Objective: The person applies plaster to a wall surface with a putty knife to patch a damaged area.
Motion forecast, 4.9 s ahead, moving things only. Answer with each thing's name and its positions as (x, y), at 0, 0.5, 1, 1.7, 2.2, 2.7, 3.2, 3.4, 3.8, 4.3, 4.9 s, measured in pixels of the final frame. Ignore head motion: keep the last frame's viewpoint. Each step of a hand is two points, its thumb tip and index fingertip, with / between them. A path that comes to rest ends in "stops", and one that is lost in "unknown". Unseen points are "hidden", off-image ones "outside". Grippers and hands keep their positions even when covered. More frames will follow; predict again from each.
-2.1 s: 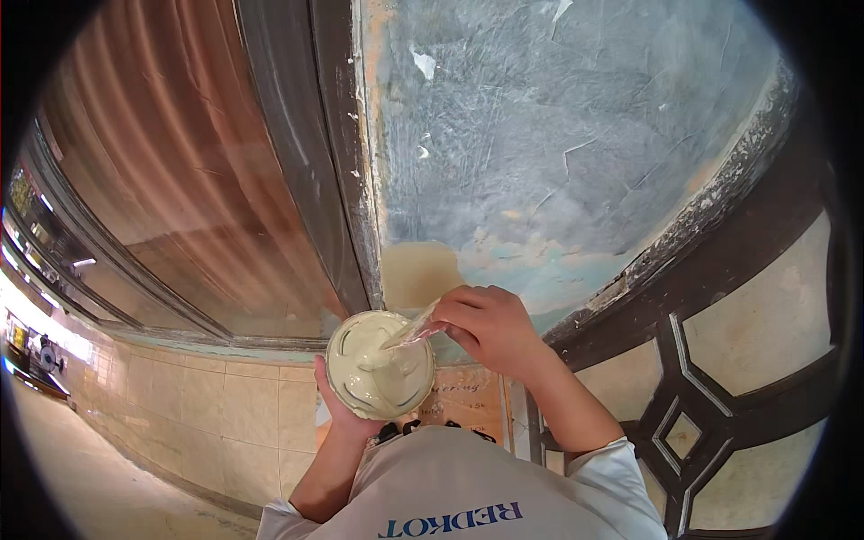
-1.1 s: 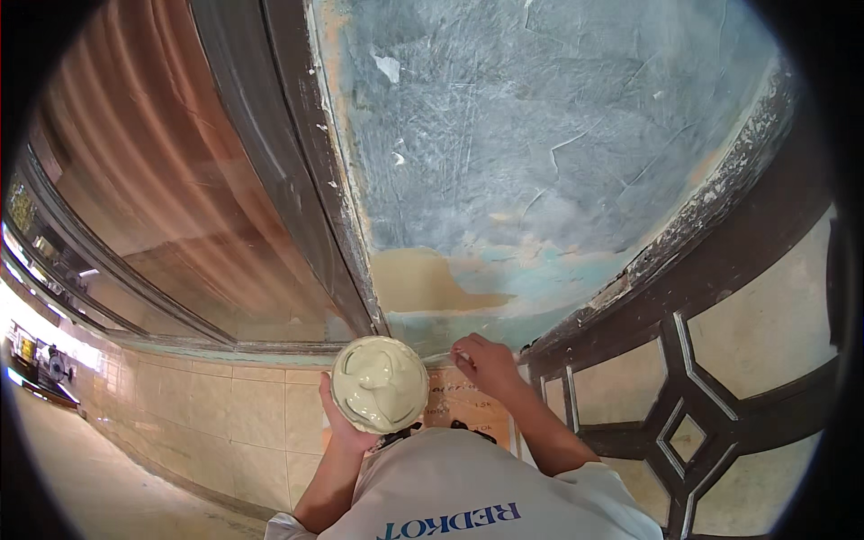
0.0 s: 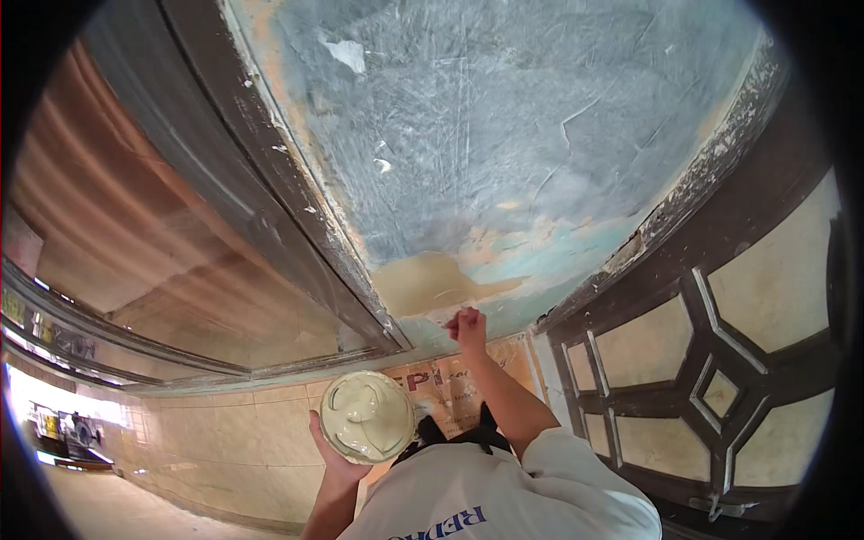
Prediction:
round tub of plaster: (367, 417) (359, 408) (365, 408) (373, 409) (415, 400) (444, 393) (462, 390) (459, 395) (456, 399) (450, 405) (451, 406)
red putty knife: (445, 317) (446, 311) (464, 317) (473, 302) (497, 302) (509, 306) (515, 315) (501, 337) (447, 314) (473, 321) (516, 307)
right hand: (460, 310)/(460, 316) (459, 308)/(455, 314) (475, 311)/(471, 319) (490, 299)/(484, 307) (514, 294)/(509, 303) (517, 299)/(520, 305) (521, 311)/(522, 319) (511, 335)/(515, 338) (463, 317)/(464, 315) (488, 322)/(492, 323) (534, 306)/(535, 305)

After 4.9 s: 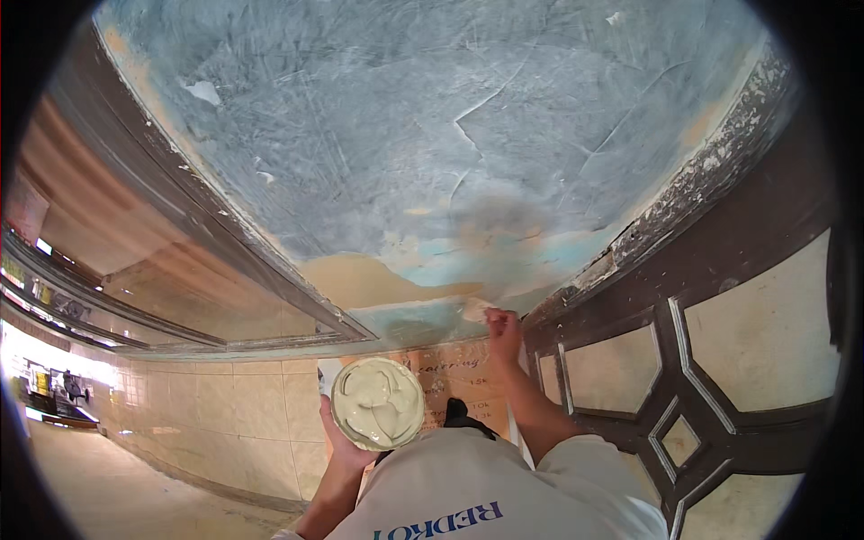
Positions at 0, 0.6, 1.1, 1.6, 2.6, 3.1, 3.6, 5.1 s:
round tub of plaster: (378, 404) (409, 392) (411, 392) (400, 394) (295, 406) (300, 405) hidden hidden
red putty knife: (478, 312) (482, 312) (489, 319) (460, 345) (371, 302) (357, 277) (382, 304) (395, 301)
left hand: (321, 396)/(366, 374) (351, 386)/(395, 363) (353, 386)/(399, 360) (343, 388)/(387, 363) (246, 397)/(287, 378) (252, 388)/(296, 378) unknown
right hand: (496, 314)/(499, 313) (496, 311)/(503, 310) (503, 317)/(511, 316) (466, 347)/(470, 347) (378, 308)/(378, 309) (370, 287)/(365, 291) (393, 314)/(390, 315) (409, 308)/(418, 307)

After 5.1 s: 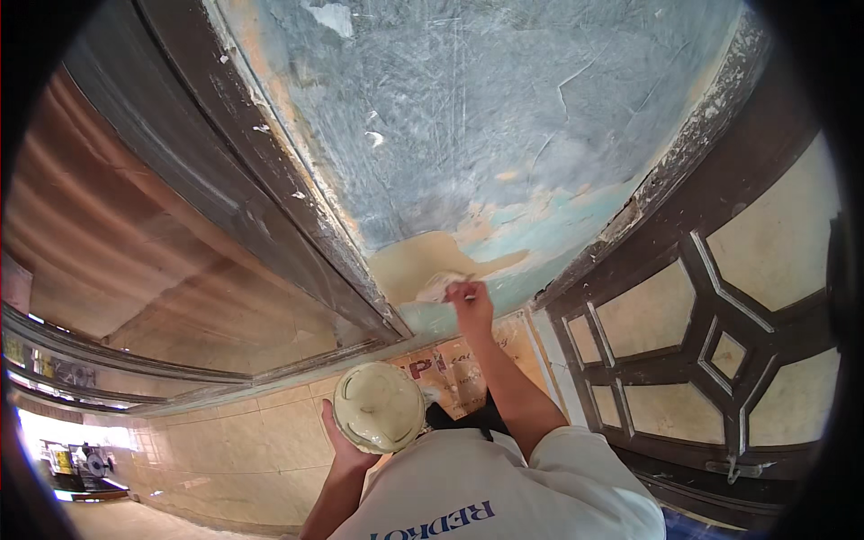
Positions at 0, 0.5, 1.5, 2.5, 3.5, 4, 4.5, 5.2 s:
round tub of plaster: hidden (384, 406) (425, 402) (470, 375) (456, 386) (454, 390) (453, 395) (477, 378)
red putty knife: (443, 288) (429, 293) (393, 278) (439, 303) (516, 283) (424, 268) (535, 258) (528, 281)
right hand: (459, 291)/(466, 289) (447, 295)/(451, 295) (417, 286)/(415, 287) (463, 303)/(471, 301) (533, 287)/(537, 287) (448, 274)/(447, 278) (550, 259)/(555, 261) (539, 275)/(537, 284)

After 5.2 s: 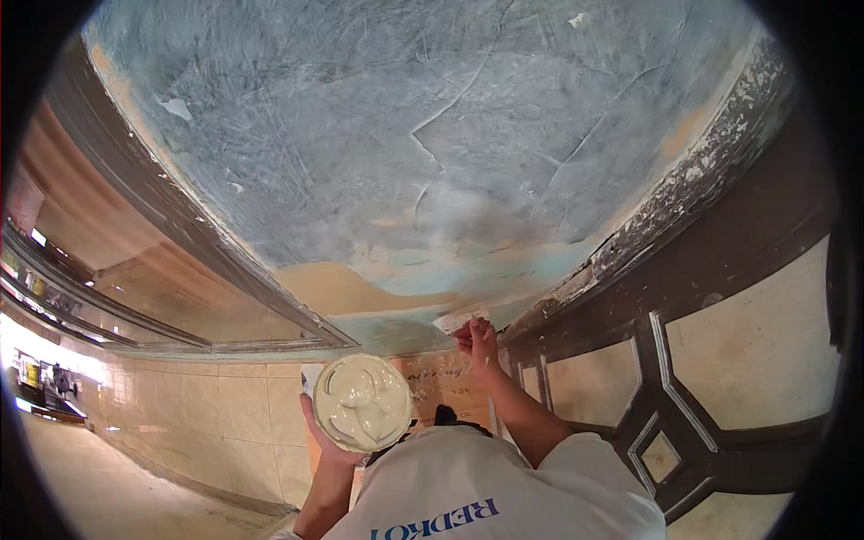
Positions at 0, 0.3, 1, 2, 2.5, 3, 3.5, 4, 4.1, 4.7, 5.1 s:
round tub of plaster: (362, 402) (366, 408) (372, 408) (315, 425) (293, 438) (273, 445) (269, 442) (279, 435) (277, 433) (298, 436) (287, 442)
red putty knife: (460, 321) (453, 311) (465, 321) (389, 390) (326, 422) (278, 406) (243, 407) (264, 429) (277, 419) (324, 381) (327, 366)
left hand: (302, 397)/(342, 369) (312, 407)/(348, 375) (329, 405)/(358, 378) (272, 419)/(293, 392) (248, 435)/(277, 404) (221, 448)/(266, 407) (219, 436)/(262, 399) (230, 419)/(270, 395) (229, 417)/(268, 394) (241, 413)/(279, 393) (233, 420)/(272, 400)
right hand: (472, 319)/(470, 327) (463, 308)/(463, 314) (471, 321)/(476, 325) (413, 385)/(412, 373) (338, 409)/(348, 394) (290, 400)/(306, 405) (263, 406)/(255, 403) (291, 441)/(276, 443) (312, 438)/(291, 441) (354, 412)/(344, 406) (354, 396)/(356, 398)

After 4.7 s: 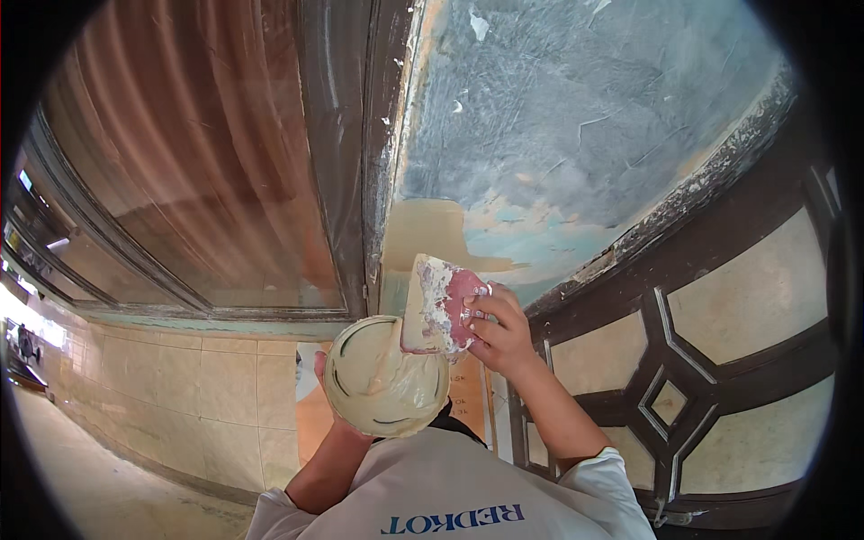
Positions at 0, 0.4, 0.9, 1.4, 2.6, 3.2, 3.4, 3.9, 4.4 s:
round tub of plaster: (386, 377) (380, 381) (372, 373) (383, 366) (429, 353) (439, 354) (436, 360) (440, 353) (460, 340)
red putty knife: (443, 306) (448, 292) (470, 308) (399, 308) (503, 295) (491, 328) (485, 312) (474, 300) (477, 294)
left hand: (314, 355)/(370, 330) (308, 360)/(369, 334) (303, 358)/(361, 327) (313, 355)/(376, 322) (365, 334)/(424, 309) (383, 336)/(428, 315) (377, 345)/(419, 318) (382, 343)/(425, 313) (409, 324)/(443, 302)
right hand: (464, 339)/(470, 326) (469, 321)/(480, 319) (490, 310)/(496, 288) (424, 320)/(423, 296) (529, 303)/(526, 292) (500, 332)/(500, 328) (492, 315)/(493, 314) (482, 298)/(479, 304) (487, 292)/(482, 297)

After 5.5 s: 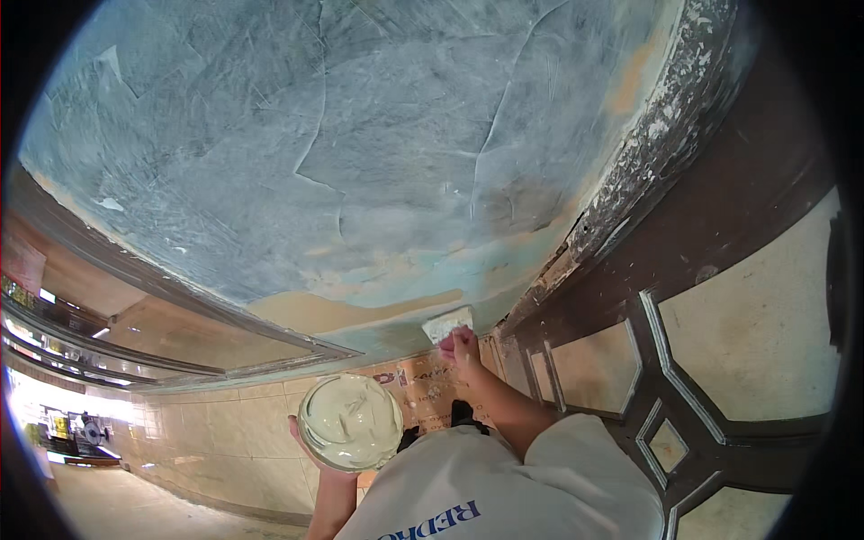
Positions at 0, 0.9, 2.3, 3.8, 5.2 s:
round tub of plaster: (350, 421) (358, 417) hidden (364, 425) (259, 436)
red putty knife: (448, 328) (449, 311) (460, 310) (431, 334) (297, 311)
right hand: (453, 327)/(453, 331) (457, 311)/(458, 315) (469, 311)/(470, 314) (439, 335)/(445, 332) (306, 323)/(308, 325)

